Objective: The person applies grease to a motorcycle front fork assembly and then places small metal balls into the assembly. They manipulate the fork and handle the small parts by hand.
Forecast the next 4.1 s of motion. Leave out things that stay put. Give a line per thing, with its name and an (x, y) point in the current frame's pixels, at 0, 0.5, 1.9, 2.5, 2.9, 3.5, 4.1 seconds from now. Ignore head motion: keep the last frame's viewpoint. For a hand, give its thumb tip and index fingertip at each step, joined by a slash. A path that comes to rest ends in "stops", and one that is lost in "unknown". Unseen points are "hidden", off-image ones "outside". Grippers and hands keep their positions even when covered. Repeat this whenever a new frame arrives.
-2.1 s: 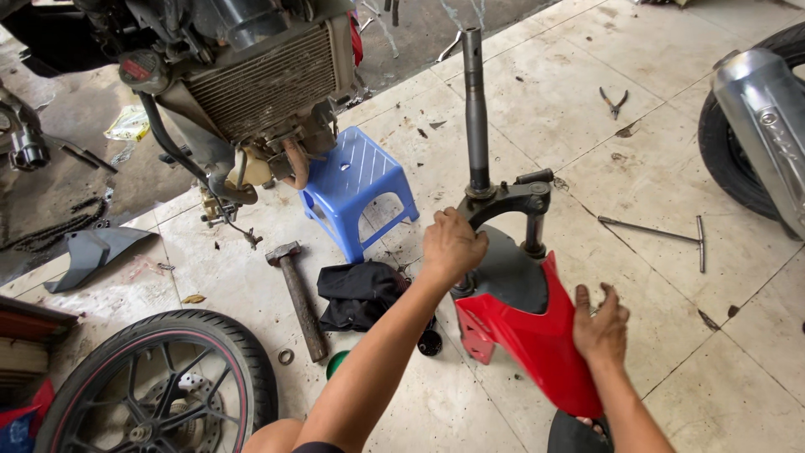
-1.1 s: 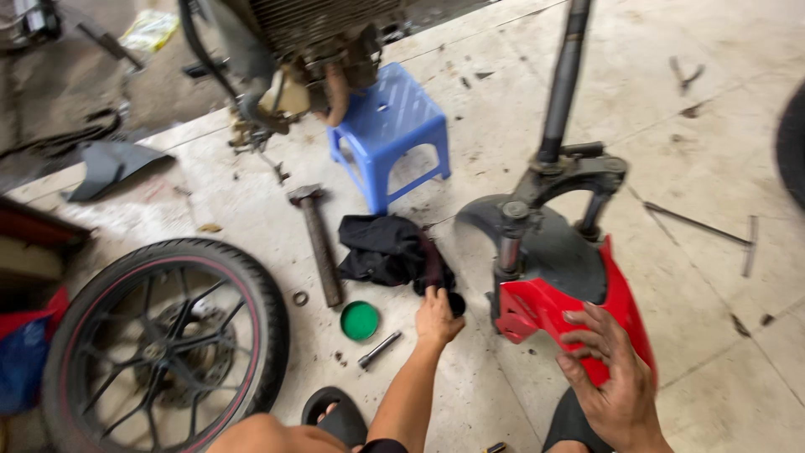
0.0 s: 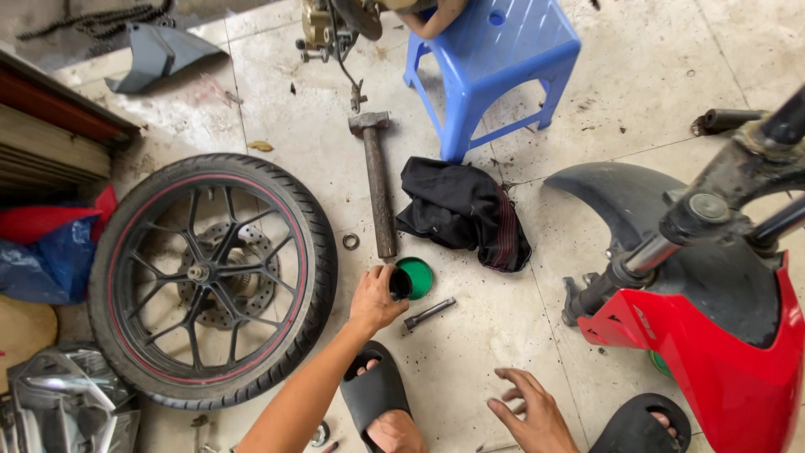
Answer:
right hand: (491, 398)/(494, 371) (444, 348)/(444, 324) (390, 318)/(393, 307) (385, 317)/(391, 308) (384, 316)/(393, 311) (386, 315)/(391, 307) (393, 313)/(393, 292)

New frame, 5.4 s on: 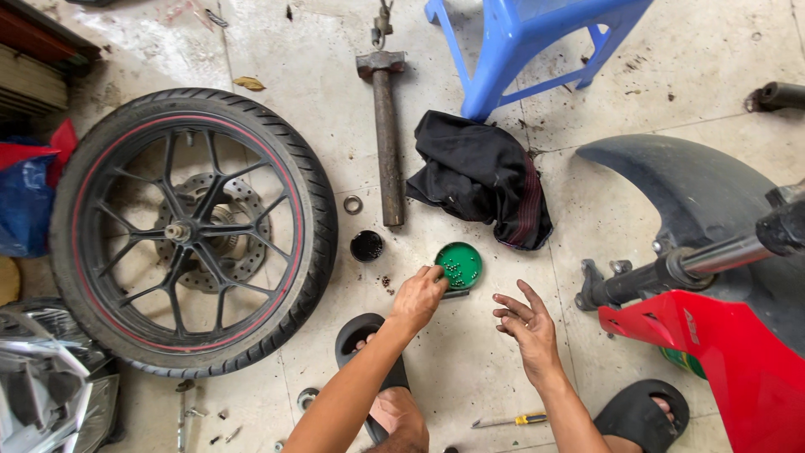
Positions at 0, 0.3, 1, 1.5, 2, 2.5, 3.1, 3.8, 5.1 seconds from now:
shallow green lid: (458, 266) (484, 273) stops
long metal socket: (453, 294) (461, 308) (466, 347) stops
small metal bearing balls: (453, 272) (485, 288) (485, 288) (485, 288) (485, 288) (485, 288) (485, 285) (501, 300) outside
left hand: (426, 292)/(440, 288) (461, 309)/(457, 298) (385, 297)/(400, 277) (383, 381)/(366, 341) (408, 288)/(403, 284) (459, 310)/(462, 299) (457, 320)/(467, 296) (456, 326)/(461, 301) (740, 212)/(790, 165)
right hand: (504, 319)/(517, 282) (512, 327)/(529, 293) (582, 356)/(597, 336) (695, 368)/(701, 371) (698, 356)/(703, 358) (543, 368)/(571, 332) (493, 328)/(485, 276) (508, 328)/(524, 285) outside

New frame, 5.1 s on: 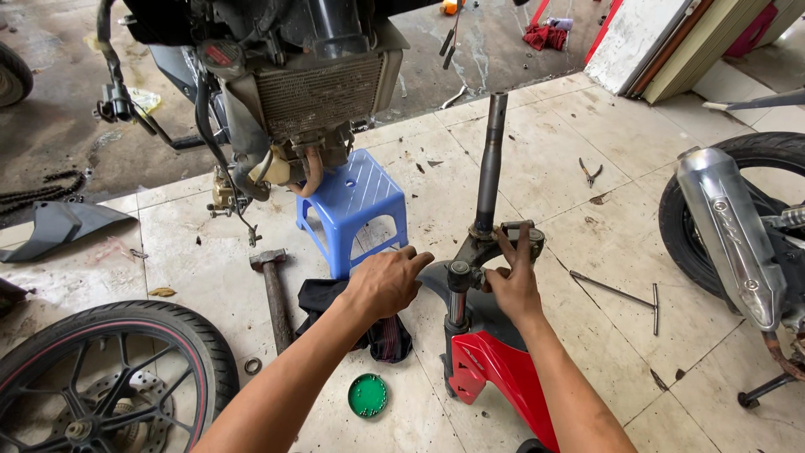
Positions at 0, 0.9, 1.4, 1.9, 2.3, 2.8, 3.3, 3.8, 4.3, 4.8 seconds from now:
small metal bearing balls: (498, 232) (496, 228) (486, 229) (492, 231) (475, 227) (498, 224) (496, 230) (505, 230) (480, 236) (495, 233)
left hand: (415, 284)/(426, 261) (423, 279)/(432, 256) (412, 279)/(423, 256) (411, 279)/(420, 256) (412, 279)/(422, 258) (413, 278)/(422, 256) (425, 278)/(435, 257) stops
right hand: (492, 274)/(526, 223) (502, 272)/(510, 214) (516, 272)/(491, 226) (518, 262)/(508, 210) (522, 255)/(482, 222) (514, 262)/(528, 200) (506, 275)/(506, 220) (511, 269)/(525, 211) (506, 277)/(478, 239) (507, 276)/(496, 232)

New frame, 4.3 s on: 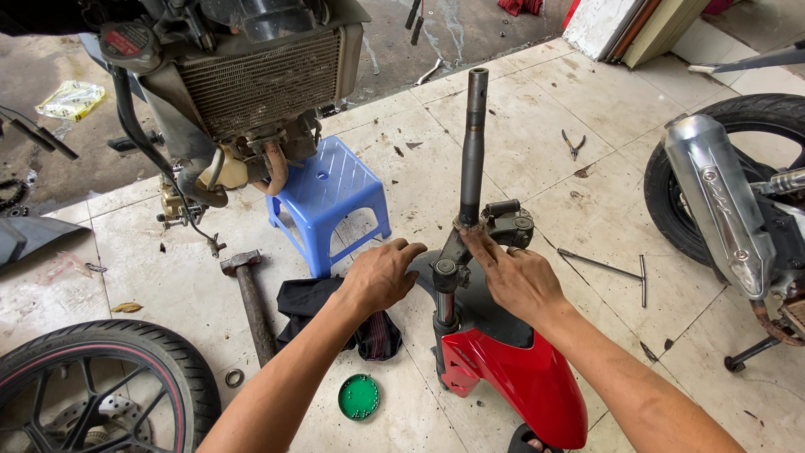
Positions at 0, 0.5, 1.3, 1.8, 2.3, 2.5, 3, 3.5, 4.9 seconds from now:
small metal bearing balls: (465, 229) (481, 224) (466, 223) (470, 227) stops
right hand: (495, 271)/(463, 233) (496, 269)/(482, 223) (484, 267)/(467, 216) (495, 269)/(469, 225) (499, 265)/(511, 204) (494, 269)/(492, 212) (498, 265)/(500, 204) (490, 272)/(484, 216) (500, 267)/(497, 207)

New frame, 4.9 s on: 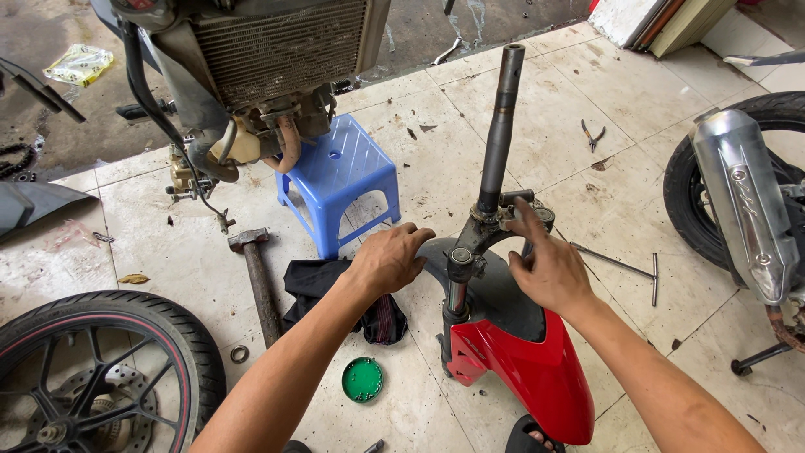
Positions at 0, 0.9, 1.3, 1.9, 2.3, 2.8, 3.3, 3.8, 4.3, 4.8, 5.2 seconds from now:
front fork assembly with red fender: (501, 306) (501, 306) (501, 306) (501, 306) (501, 306) (508, 303) (503, 299) (519, 311) stops
small metal bearing balls: hidden (374, 387) (372, 389) (368, 376) (422, 323) (568, 190) (567, 163) (588, 232) (584, 234) (571, 236) (569, 236)
left hand: (421, 259)/(428, 237) (292, 273)/(292, 268) (297, 273)/(299, 267) (295, 271)/(303, 266) (336, 268)/(342, 255) (511, 269)/(466, 234) (504, 267)/(486, 247) (528, 275)/(522, 247) stops
right hand: (516, 259)/(518, 196) (399, 427)/(386, 408) (398, 427)/(386, 411) (381, 411)/(382, 392) (448, 364)/(448, 329) (569, 237)/(590, 203) (576, 191)/(585, 177) (613, 267)/(609, 237) (588, 274)/(586, 245) (553, 285)/(570, 247) (534, 292)/(560, 249)

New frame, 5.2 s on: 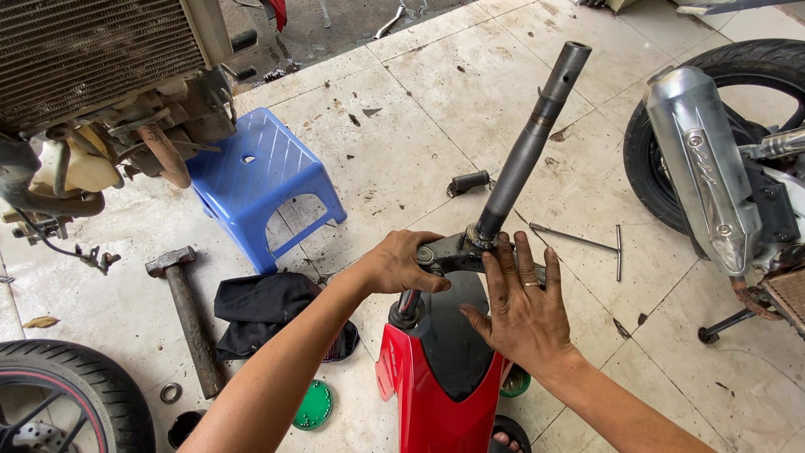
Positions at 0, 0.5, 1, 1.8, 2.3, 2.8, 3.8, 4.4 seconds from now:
right hand: (461, 309)/(486, 257) (455, 315)/(479, 254) (465, 311)/(493, 264) (467, 313)/(481, 264) (467, 311)/(488, 263) (475, 306)/(503, 251) (496, 294)/(502, 234) (501, 275)/(509, 210)

